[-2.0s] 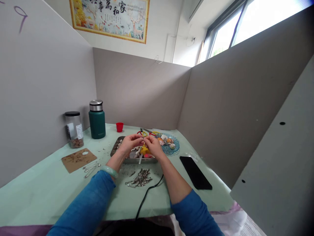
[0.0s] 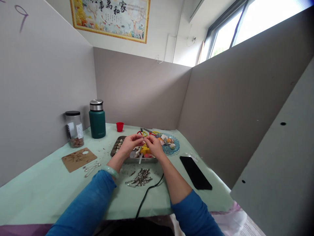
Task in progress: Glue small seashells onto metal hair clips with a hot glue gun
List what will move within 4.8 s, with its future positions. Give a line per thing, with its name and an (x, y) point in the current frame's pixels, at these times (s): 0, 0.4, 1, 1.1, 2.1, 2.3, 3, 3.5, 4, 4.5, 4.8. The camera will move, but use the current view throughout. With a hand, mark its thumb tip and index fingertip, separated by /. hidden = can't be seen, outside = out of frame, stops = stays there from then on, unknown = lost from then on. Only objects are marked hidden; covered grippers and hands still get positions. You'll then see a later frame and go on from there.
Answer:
yellow hot glue gun: (144, 150) (144, 150) (144, 150) (144, 150) (153, 134) (154, 131) (154, 133) (154, 132) (152, 133) (147, 136) (147, 137)
metal hair clip: (143, 138) (143, 138) (140, 138) (139, 137) hidden hidden (145, 142) (143, 141) (136, 136) (132, 133) (132, 133)
left hand: (145, 140)/(144, 137) (145, 140)/(144, 138) (141, 138)/(140, 137) (140, 137)/(139, 136) (136, 135)/(136, 134) (137, 136)/(138, 135) (145, 144)/(145, 141) (147, 142)/(145, 140) (139, 137)/(137, 136) (134, 133)/(132, 133) (133, 134)/(132, 132)
right hand: (145, 139)/(144, 141) (145, 139)/(144, 142) (147, 142)/(146, 140) (147, 144)/(147, 141) (150, 138)/(150, 142) (149, 136)/(150, 136) (148, 140)/(148, 137) (147, 140)/(147, 138) (146, 141)/(145, 139) (142, 145)/(141, 144) (143, 146)/(141, 145)

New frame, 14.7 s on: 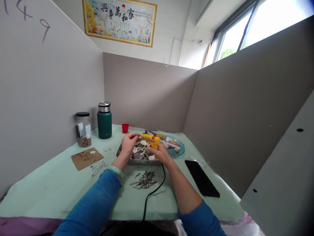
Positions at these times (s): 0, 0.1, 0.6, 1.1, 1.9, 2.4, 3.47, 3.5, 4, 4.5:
yellow hot glue gun: (153, 140) (153, 140) (153, 140) (153, 140) (152, 140) (153, 140) (161, 136) stops
metal hair clip: (139, 136) (139, 136) (139, 136) (139, 136) (139, 136) (139, 136) (150, 143) stops
left hand: (139, 136)/(139, 134) (140, 136)/(139, 134) (140, 135)/(139, 134) (140, 135)/(139, 134) (140, 135)/(139, 134) (140, 135)/(139, 134) (152, 143)/(150, 141) stops
right hand: (148, 148)/(149, 147) (148, 148)/(149, 148) (148, 147)/(148, 146) (148, 147)/(148, 146) (148, 148)/(147, 144) (148, 147)/(146, 143) (153, 141)/(155, 143) stops

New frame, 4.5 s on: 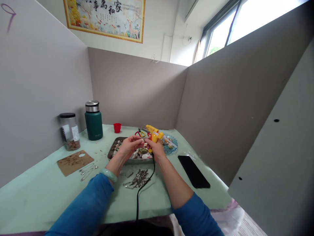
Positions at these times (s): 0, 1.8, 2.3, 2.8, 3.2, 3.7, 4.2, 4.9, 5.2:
metal hair clip: (143, 140) (142, 140) (140, 139) (140, 140) (140, 141) (143, 142) (140, 140) (131, 135) (131, 135)
small white seashell: (143, 140) hidden (141, 141) (141, 141) (141, 143) (143, 144) (141, 141) (132, 135) (132, 135)
left hand: (143, 140)/(140, 138) (144, 141)/(144, 140) (142, 137)/(143, 140) (141, 139)/(141, 141) (143, 140)/(141, 143) (143, 144)/(144, 142) (142, 141)/(141, 139) (135, 134)/(133, 134) (134, 134)/(132, 134)

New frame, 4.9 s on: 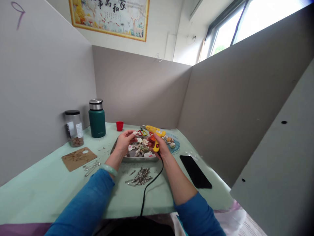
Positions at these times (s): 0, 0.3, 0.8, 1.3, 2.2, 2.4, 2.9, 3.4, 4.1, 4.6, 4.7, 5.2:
yellow hot glue gun: (156, 133) (154, 133) (153, 135) (153, 135) (152, 135) (153, 135) (152, 135) (153, 135) (152, 135) (150, 138) (149, 141) (146, 150)
right hand: (154, 133)/(149, 138) (152, 135)/(147, 139) (149, 138)/(147, 146) (148, 138)/(148, 147) (147, 139)/(148, 147) (147, 139)/(148, 147) (147, 140)/(148, 147) (147, 140)/(149, 148) (147, 140)/(149, 148) (145, 143)/(146, 144) (145, 145)/(148, 143) (160, 139)/(161, 135)

